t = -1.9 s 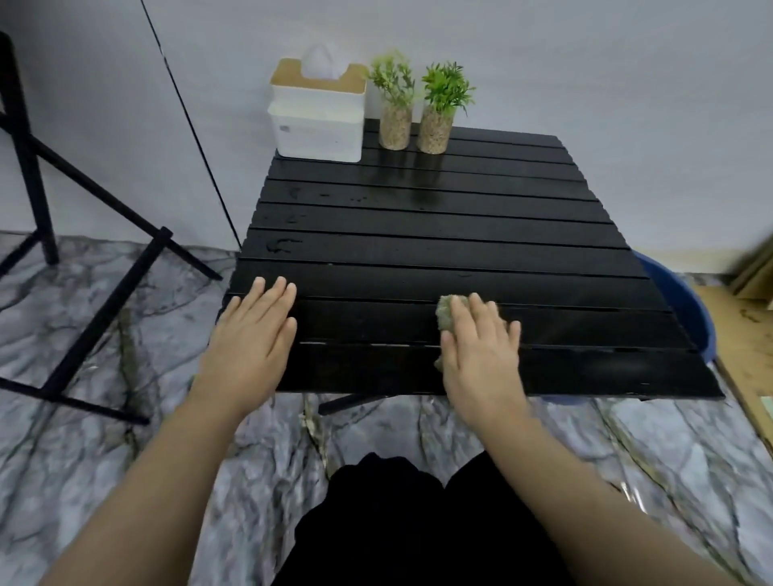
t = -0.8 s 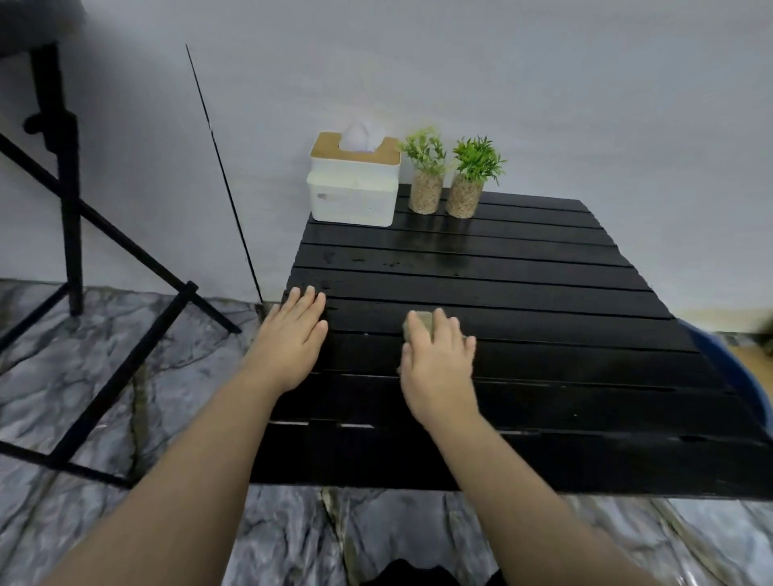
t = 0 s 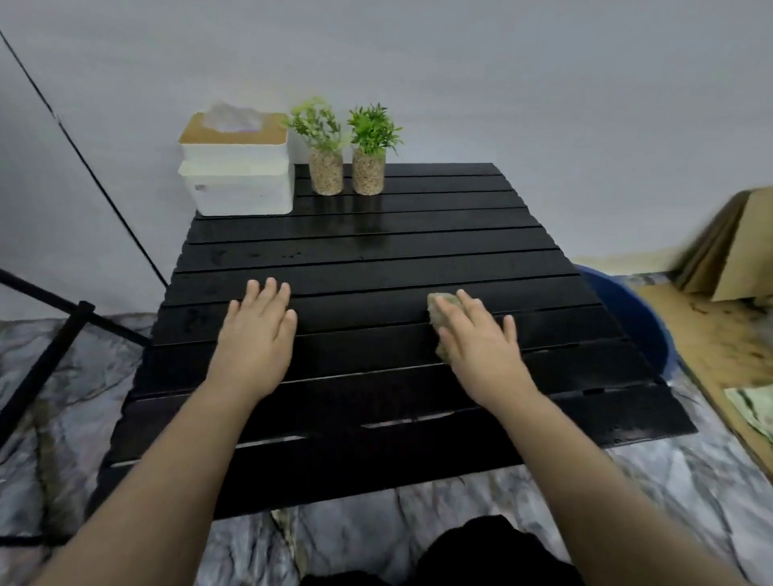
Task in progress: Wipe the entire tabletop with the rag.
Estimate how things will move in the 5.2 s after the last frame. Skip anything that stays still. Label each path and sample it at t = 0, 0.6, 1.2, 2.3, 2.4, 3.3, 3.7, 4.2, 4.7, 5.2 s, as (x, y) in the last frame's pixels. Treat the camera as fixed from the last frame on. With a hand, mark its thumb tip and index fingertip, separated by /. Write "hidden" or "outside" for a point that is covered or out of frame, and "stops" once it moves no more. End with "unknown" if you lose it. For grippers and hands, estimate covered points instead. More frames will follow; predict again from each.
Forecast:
gray-green rag: (440, 313) (574, 298) (551, 265) (392, 267) (354, 265) (231, 261) (228, 250) (205, 257) (278, 229) (285, 236)
left hand: (287, 306)/(281, 278) (404, 312)/(393, 282) (358, 291)/(349, 262) (202, 289)/(199, 258) (192, 297)/(188, 267) (216, 254)/(210, 229) (187, 322)/(178, 284) (174, 403)/(177, 347) (191, 337)/(193, 295) (249, 257)/(246, 231)
right hand: (448, 322)/(442, 289) (578, 299)/(572, 272) (556, 263)/(552, 242) (397, 270)/(401, 245) (353, 273)/(359, 246) (239, 270)/(228, 244) (231, 252)/(220, 230) (208, 254)/(190, 234) (282, 224)/(272, 204) (286, 242)/(282, 228)

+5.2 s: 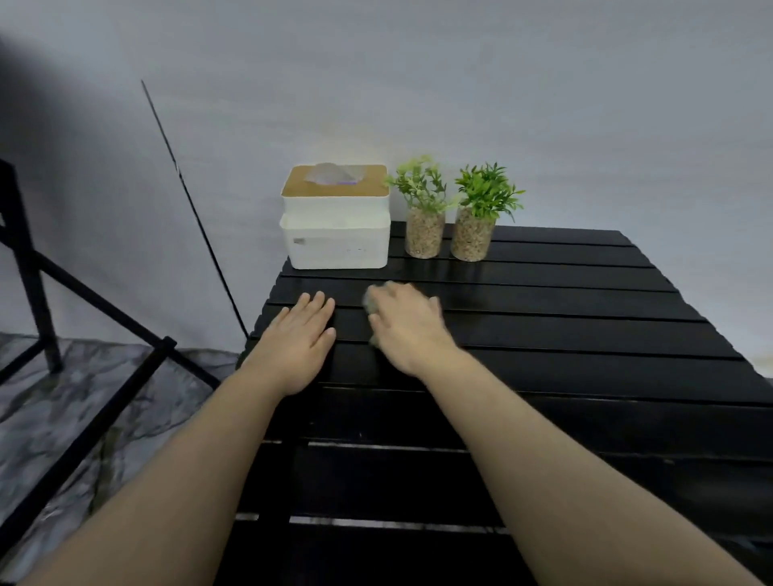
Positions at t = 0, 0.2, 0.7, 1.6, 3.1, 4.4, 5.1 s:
gray-green rag: (372, 304) (465, 308) (567, 313) (601, 290) (622, 385) outside (577, 582)
left hand: (330, 325)/(330, 294) (330, 325)/(329, 294) (465, 321)/(456, 291) (532, 273)/(521, 247) (579, 374)/(556, 334) outside/(525, 501) outside/(412, 509)
right hand: (373, 313)/(369, 295) (471, 310)/(462, 283) (575, 318)/(565, 292) (613, 293)/(601, 271) (638, 404)/(613, 365) outside/(638, 560) outside/(584, 540)

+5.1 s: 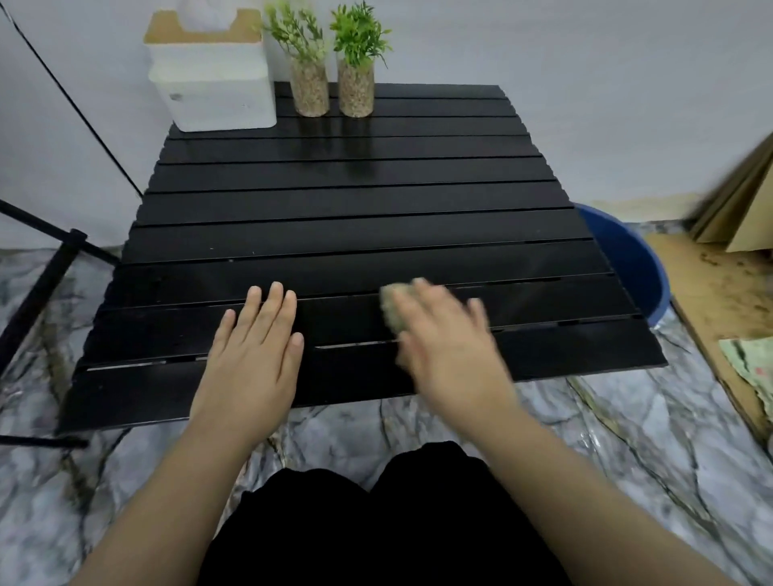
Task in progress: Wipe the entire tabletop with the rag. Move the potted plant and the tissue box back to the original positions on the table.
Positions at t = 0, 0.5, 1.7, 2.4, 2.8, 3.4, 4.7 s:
gray-green rag: (394, 308) (491, 308) hidden hidden hidden hidden (566, 247)
pale green potted plant: (306, 65) (306, 65) (309, 52) (380, 47) (448, 49) (455, 12) (455, 12)
dark green potted plant: (356, 63) (356, 63) (359, 58) (445, 52) (497, 60) (504, 41) (504, 41)
white tissue box with wooden lid: (214, 72) (214, 72) (214, 72) (214, 72) (214, 72) (214, 72) (472, 95)
left hand: (296, 333)/(287, 286) (423, 304)/(409, 261) (337, 80)/(309, 79) (395, 71)/(364, 57) (456, 73)/(430, 58) (297, 58)/(305, 57) (448, 41)/(473, 63)
right hand: (411, 329)/(401, 286) (497, 330)/(491, 288) (358, 71)/(374, 70) (420, 70)/(445, 62) (471, 85)/(497, 69) (377, 61)/(382, 69) (557, 24)/(516, 49)

